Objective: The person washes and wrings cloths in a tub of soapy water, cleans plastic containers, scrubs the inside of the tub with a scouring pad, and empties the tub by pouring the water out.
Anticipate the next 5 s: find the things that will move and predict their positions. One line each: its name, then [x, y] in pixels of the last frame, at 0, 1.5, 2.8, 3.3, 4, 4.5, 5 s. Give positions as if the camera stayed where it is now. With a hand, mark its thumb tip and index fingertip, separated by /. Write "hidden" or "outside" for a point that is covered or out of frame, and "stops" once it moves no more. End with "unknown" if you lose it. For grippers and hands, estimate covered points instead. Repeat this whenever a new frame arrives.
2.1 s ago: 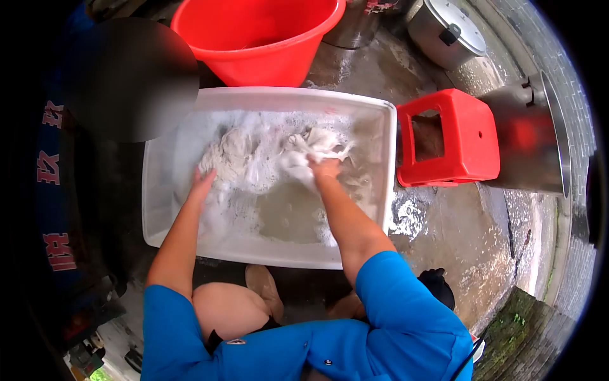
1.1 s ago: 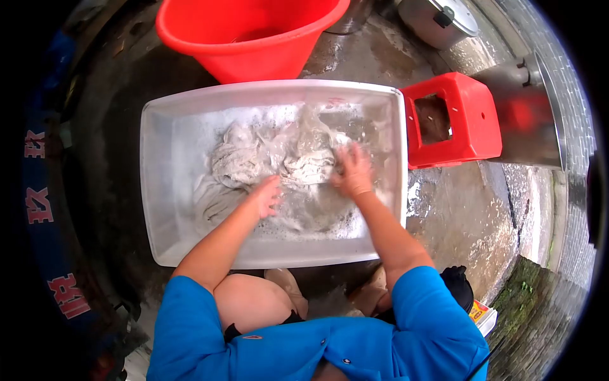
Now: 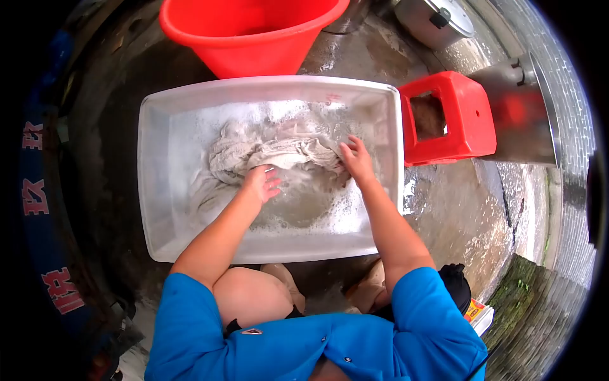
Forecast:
white cloth with red print: [297, 152] [287, 138] [295, 151] [281, 144] [297, 157] [297, 154] [318, 183]
left hand: [272, 158]/[276, 166] [287, 143]/[292, 160] [289, 137]/[304, 153] [277, 143]/[289, 148] [295, 172]/[303, 184] [285, 170]/[296, 169] [304, 186]/[295, 191]
right hand: [334, 145]/[344, 138] [305, 158]/[309, 153] [284, 169]/[284, 164] [264, 157]/[269, 147] [298, 192]/[303, 183] [274, 181]/[281, 172] [342, 197]/[350, 192]

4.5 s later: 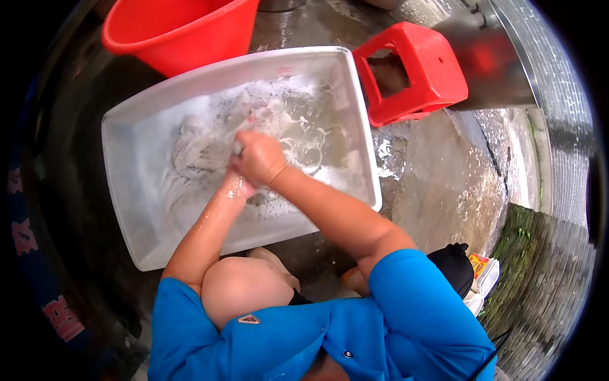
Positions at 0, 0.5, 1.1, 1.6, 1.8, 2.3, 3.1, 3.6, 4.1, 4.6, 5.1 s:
white cloth with red print: [255, 131] [288, 158] [301, 169] [352, 189] stops
square white plastic container with yellow-red label: [483, 273] [483, 273] [483, 273] [483, 273] [484, 272] [484, 265] [451, 270] [447, 267] [446, 264] [454, 235] [441, 231]
round white plastic bucket: [473, 303] [473, 303] [473, 303] [473, 303] [473, 303] [473, 303] [473, 303] [465, 307] [454, 311] [446, 312] [443, 312]
left hand: [246, 150]/[257, 147] [270, 163]/[264, 171] [288, 151]/[298, 152] [265, 149]/[266, 120] [322, 150]/[319, 121] [432, 226]/[435, 214] [430, 247]/[435, 238] [432, 240]/[439, 226] [441, 277]/[445, 271] [447, 261]/[451, 254] [432, 251]/[437, 246]
right hand: [233, 162]/[238, 151] [313, 168]/[320, 162] [343, 181]/[347, 164] [472, 273]/[467, 277] [481, 279]/[472, 280] [473, 277]/[473, 275] [447, 294]/[449, 293] [462, 322]/[453, 323] [452, 327]/[448, 327] [466, 321]/[465, 323] [465, 319]/[463, 322]

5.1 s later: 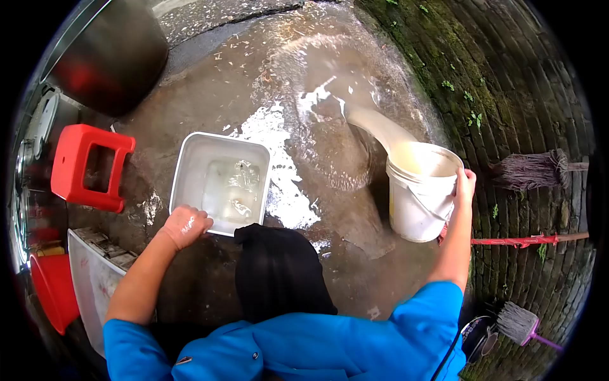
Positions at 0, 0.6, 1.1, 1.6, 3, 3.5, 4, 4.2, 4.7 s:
square white plastic container with yellow-red label: [221, 185] [235, 151] [235, 168] [237, 177] [241, 173] [246, 178] [234, 158] [250, 163] [362, 110]
round white plastic bucket: [422, 190] [409, 183] [432, 220] [433, 230] [438, 164] stops
left hand: [205, 235]/[200, 227] [222, 175]/[215, 161] [230, 222]/[222, 213] [229, 229]/[223, 222] [206, 203]/[201, 192] [212, 150]/[218, 135] [207, 131]/[206, 122] [220, 139]/[219, 123] [358, 158]/[386, 109]
right hand: [458, 168]/[463, 170] [439, 145]/[446, 150] [469, 239]/[475, 230] [447, 185]/[452, 187] [253, 176]/[243, 166] [222, 171]/[213, 158] [267, 164]/[279, 138] [277, 191]/[270, 181] [394, 172]/[383, 155]

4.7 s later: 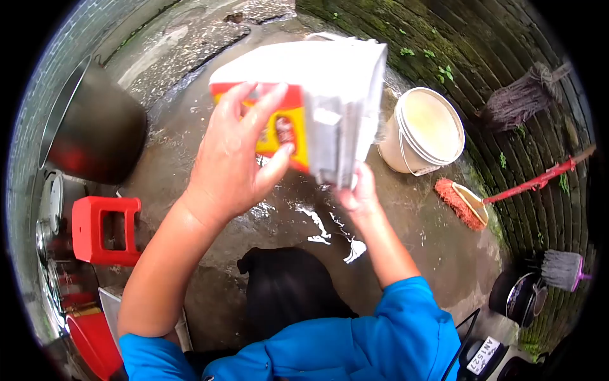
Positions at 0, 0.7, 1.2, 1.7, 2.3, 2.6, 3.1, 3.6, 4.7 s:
white cloth with red print: [153, 339] [153, 339] [153, 339] [153, 339] [153, 339] [153, 339] [153, 339] [153, 339] [162, 356]
square white plastic container with yellow-red label: [304, 110] [410, 33] [434, 9] [220, 132] [113, 266] [122, 266] [159, 273] [156, 267] [108, 349]
left hand: [269, 158]/[269, 103] [167, 284]/[162, 259] [168, 285]/[164, 262] [141, 329]/[132, 312] [145, 331]/[124, 315] [139, 334]/[133, 327] [149, 318]/[153, 314] [127, 316]/[132, 309] [165, 360]/[160, 355]
right hand: [350, 157]/[338, 144] [429, 75]/[415, 60] [379, 21]/[334, 7] [252, 140]/[252, 129] [111, 263]/[94, 240] [112, 273]/[97, 250] [148, 277]/[137, 257] [150, 276]/[141, 255] [114, 357]/[101, 358]

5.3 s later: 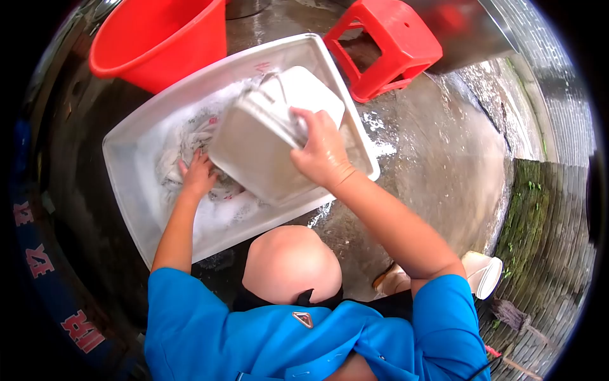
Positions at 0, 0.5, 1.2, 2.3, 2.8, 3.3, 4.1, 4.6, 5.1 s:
white cloth with red print: [205, 152] [240, 113] [232, 131] [246, 145] [238, 142] [208, 145] [216, 140] [226, 149] [252, 144]
square white plastic container with yellow-red label: [276, 133] [489, 161] [463, 256] [438, 180] stops
left hand: [213, 176]/[215, 159] [254, 128]/[256, 121] [235, 170]/[237, 162] [288, 131]/[283, 127] [218, 147]/[218, 150] [208, 130]/[221, 124] [202, 142]/[228, 131] [219, 140]/[233, 135] [237, 148]/[228, 120]
right hand: [302, 146]/[299, 112] [506, 214]/[506, 204] [477, 227]/[480, 225] [432, 179]/[443, 170] [243, 151]/[253, 135] [207, 165]/[204, 150] [217, 161]/[217, 155] [221, 125]/[229, 116] [286, 158]/[296, 143]

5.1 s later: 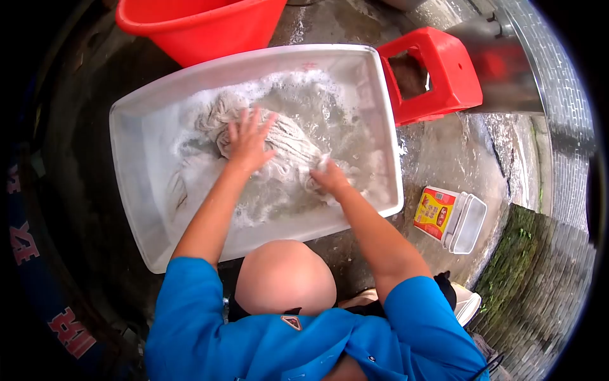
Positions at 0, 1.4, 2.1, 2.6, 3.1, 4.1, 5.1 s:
white cloth with red print: [285, 148] [304, 164] [282, 159] [282, 114] [344, 139] [286, 135] [282, 177]
left hand: [268, 149]/[265, 116] [248, 155]/[251, 150] [244, 202]/[240, 198] [230, 155]/[230, 152] [318, 114]/[317, 114] [283, 127]/[298, 130] [283, 135]/[309, 144]
right hand: [315, 169]/[327, 154] [356, 158]/[353, 151] [354, 181]/[347, 178] [351, 151]/[349, 152] [376, 135]/[373, 117] [279, 141]/[281, 134] [268, 223]/[262, 207]

